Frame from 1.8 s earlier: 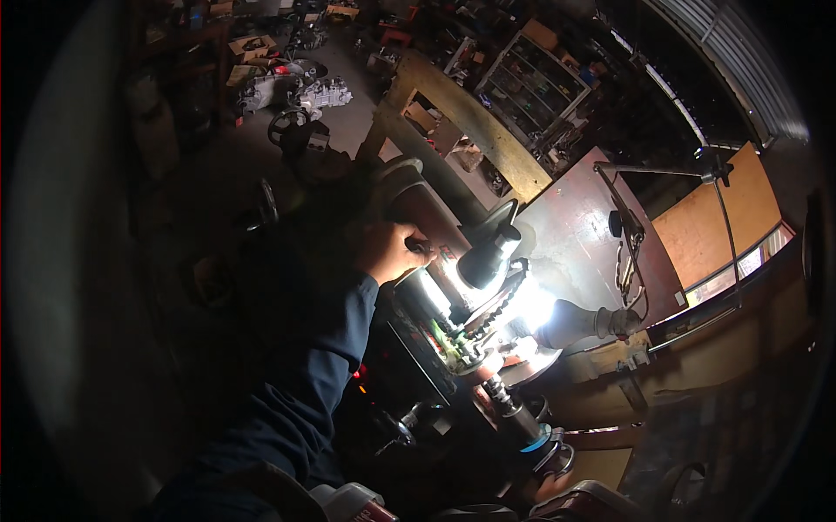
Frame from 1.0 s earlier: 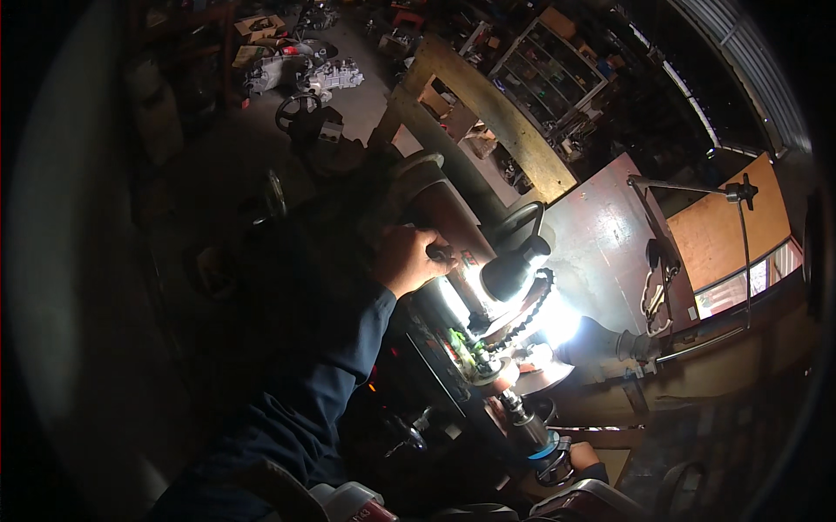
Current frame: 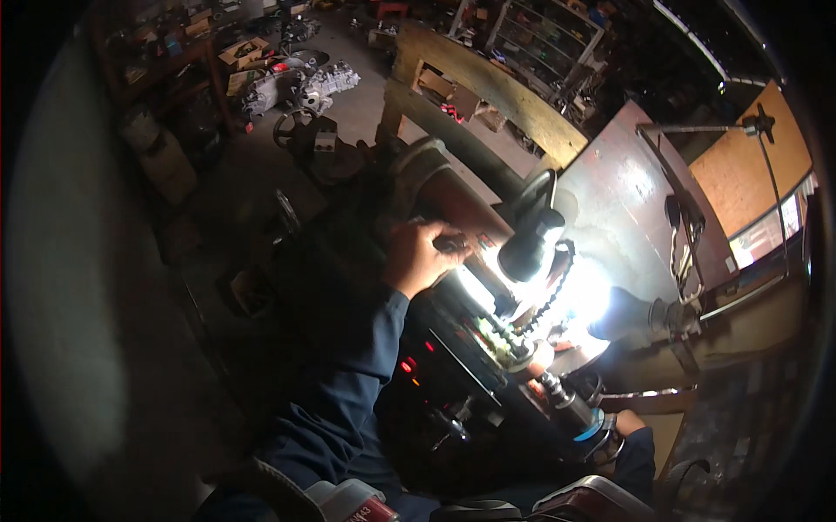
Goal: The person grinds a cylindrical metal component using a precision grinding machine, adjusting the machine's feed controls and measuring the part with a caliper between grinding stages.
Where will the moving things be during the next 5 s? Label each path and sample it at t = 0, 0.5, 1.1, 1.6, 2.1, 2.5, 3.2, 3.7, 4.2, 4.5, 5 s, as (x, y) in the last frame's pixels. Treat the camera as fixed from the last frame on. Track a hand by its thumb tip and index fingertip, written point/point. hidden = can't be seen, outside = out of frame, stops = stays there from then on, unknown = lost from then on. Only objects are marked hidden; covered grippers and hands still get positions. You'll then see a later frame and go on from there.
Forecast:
steel camshaft: (549, 382) (539, 370) (517, 360) (542, 372) (547, 376) (533, 367) (535, 368) (515, 351) (537, 379) (547, 390) (547, 390)
left hand: (464, 249)/(453, 234) (465, 243)/(453, 231) (460, 239)/(448, 227) (456, 237)/(445, 225) (443, 231)/(436, 218) (444, 229)/(436, 217) (446, 228)/(437, 217) (461, 233)/(455, 221) (445, 249)/(443, 238) (447, 255)/(442, 245) (359, 161)/(375, 168)
right hand: (614, 413)/(613, 421) (627, 423)/(623, 427) (579, 450)/(582, 446) (610, 423)/(622, 424) (608, 428)/(624, 427) (583, 449)/(595, 438) (621, 420)/(617, 417) (596, 414)/(592, 417) (610, 454)/(622, 445) (573, 443)/(602, 414) (565, 428)/(573, 417)

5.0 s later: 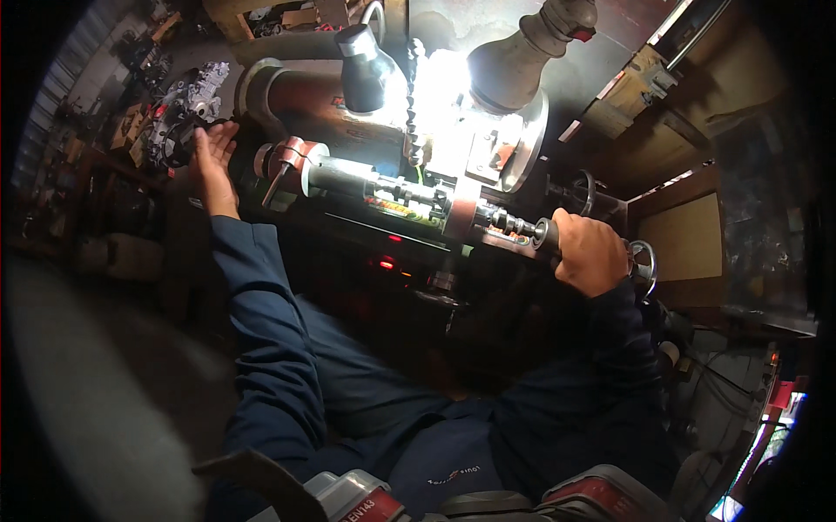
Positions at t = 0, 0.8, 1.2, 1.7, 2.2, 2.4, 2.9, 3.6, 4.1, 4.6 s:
steel camshaft: (492, 215) (492, 215) (492, 215) (492, 215) (492, 215) (492, 215) (492, 215) (492, 215) (510, 203) (508, 201)
left hand: (201, 132)/(224, 125) (236, 130)/(262, 135) (267, 119)/(290, 128) (237, 113)/(260, 115) (214, 128)/(245, 111) (267, 107)/(299, 105) (260, 114)/(284, 112) (336, 122)/(328, 111) (330, 122)/(320, 95) (327, 121)/(319, 121)
right hand: (569, 252)/(569, 235) (568, 257)/(569, 236) (574, 248)/(572, 228) (578, 241)/(573, 220) (581, 237)/(576, 215) (580, 235)/(573, 212) (578, 237)/(573, 211) (577, 241)/(574, 208) (645, 275)/(661, 261) (644, 266)/(664, 247)

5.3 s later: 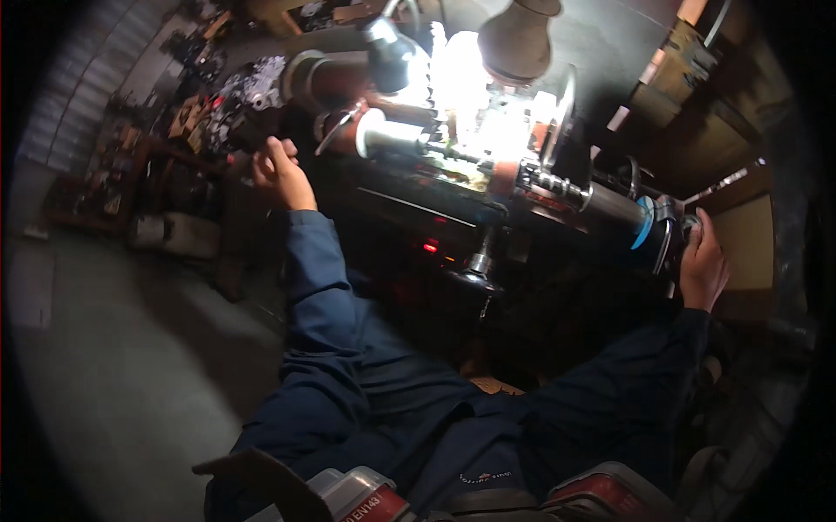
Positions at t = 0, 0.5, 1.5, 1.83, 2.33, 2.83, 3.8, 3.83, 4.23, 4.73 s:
left hand: (285, 137)/(293, 140) (389, 194)/(382, 197) (391, 203)/(391, 182) (385, 196)/(389, 189) (384, 199)/(383, 189) (378, 197)/(378, 195) (355, 103)/(355, 97) (354, 104)/(355, 100) (372, 102)/(368, 96) (369, 103)/(354, 76)
right hand: (702, 227)/(704, 209) (698, 214)/(701, 201) (703, 226)/(705, 212) (698, 208)/(694, 202) (679, 214)/(676, 214) (700, 222)/(701, 208) (678, 218)/(673, 216) (674, 217)/(669, 216) (667, 201)/(671, 218) (705, 225)/(705, 213)

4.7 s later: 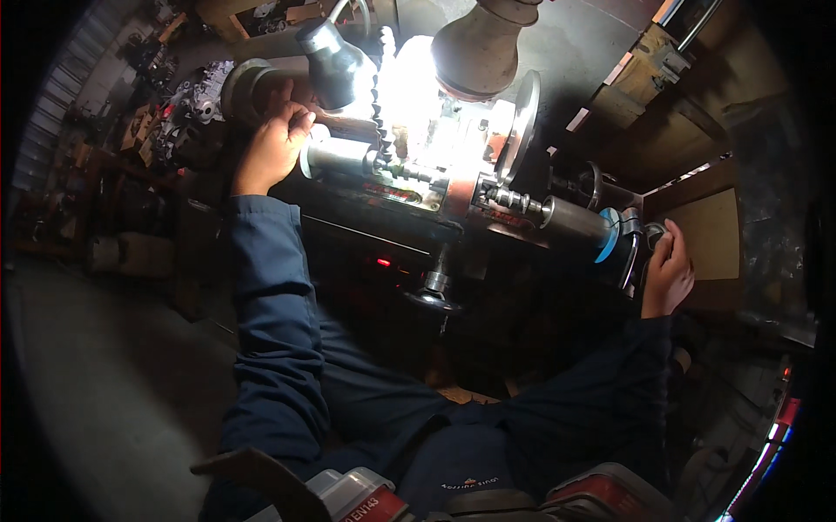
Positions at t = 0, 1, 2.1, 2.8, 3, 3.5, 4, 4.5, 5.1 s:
steel camshaft: (502, 197) (480, 194) (473, 204) (493, 195) (483, 197) (475, 201) (506, 191) (557, 188) (556, 191)
left hand: (311, 120)/(295, 90) (303, 112)/(298, 108) (300, 117)/(298, 106) (318, 108)/(307, 107) (309, 112)/(297, 111) (306, 114)/(299, 102) (318, 110)/(299, 98) (306, 120)/(299, 114) (307, 122)/(294, 114)
right hand: (670, 232)/(669, 219) (628, 273)/(666, 274) (658, 209)/(660, 209) (665, 263)/(680, 245) (669, 245)/(674, 229) (659, 213)/(662, 208) (632, 262)/(660, 273) (679, 229)/(679, 217) (669, 224)/(673, 217)

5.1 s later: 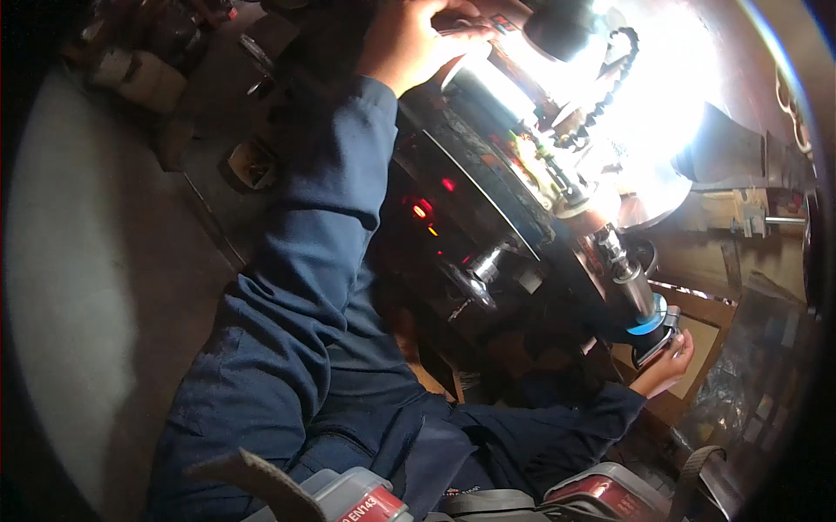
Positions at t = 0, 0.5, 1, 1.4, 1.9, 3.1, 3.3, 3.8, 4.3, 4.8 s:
steel camshaft: (609, 244) (588, 226) (573, 223) (570, 219) (578, 220) (575, 217) (573, 214) stops
left hand: (483, 33)/(468, 14) (475, 27)/(459, 13) (467, 28)/(457, 15) (463, 20)/(456, 9) (460, 20)/(455, 8) (453, 17)/(452, 5) stops
right hand: (679, 333)/(682, 329) (661, 359)/(676, 355) (681, 326)/(679, 318) (667, 346)/(674, 345) (680, 349)/(686, 339) (633, 357)/(652, 379) (671, 351)/(679, 341) (678, 344)/(681, 332) (678, 345)/(682, 333) (673, 355)/(678, 343)

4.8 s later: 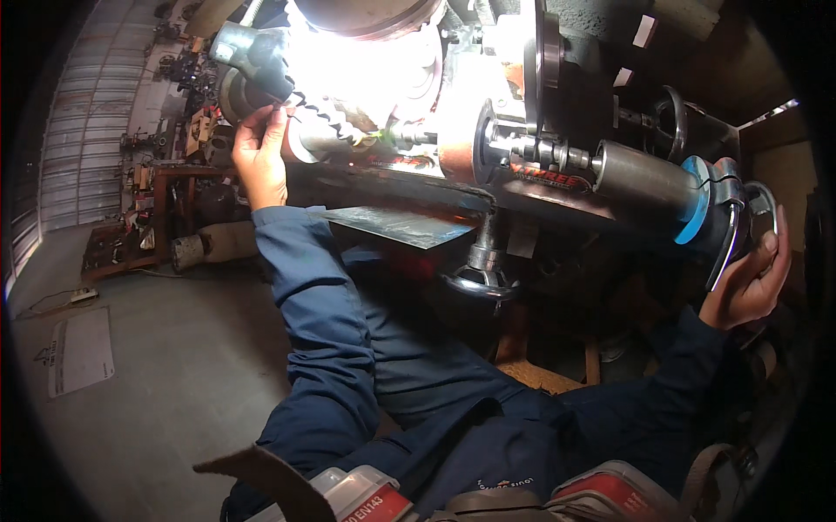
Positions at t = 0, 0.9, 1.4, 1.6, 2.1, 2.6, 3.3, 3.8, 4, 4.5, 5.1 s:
right hand: (777, 237)/(779, 210) (773, 205)/(770, 180) (763, 172)/(761, 166) (770, 199)/(768, 184) (761, 255)/(777, 236) (711, 250)/(763, 270) (778, 230)/(780, 194) (760, 173)/(757, 164) (762, 173)/(759, 162) (771, 240)/(777, 214) (730, 249)/(770, 264)

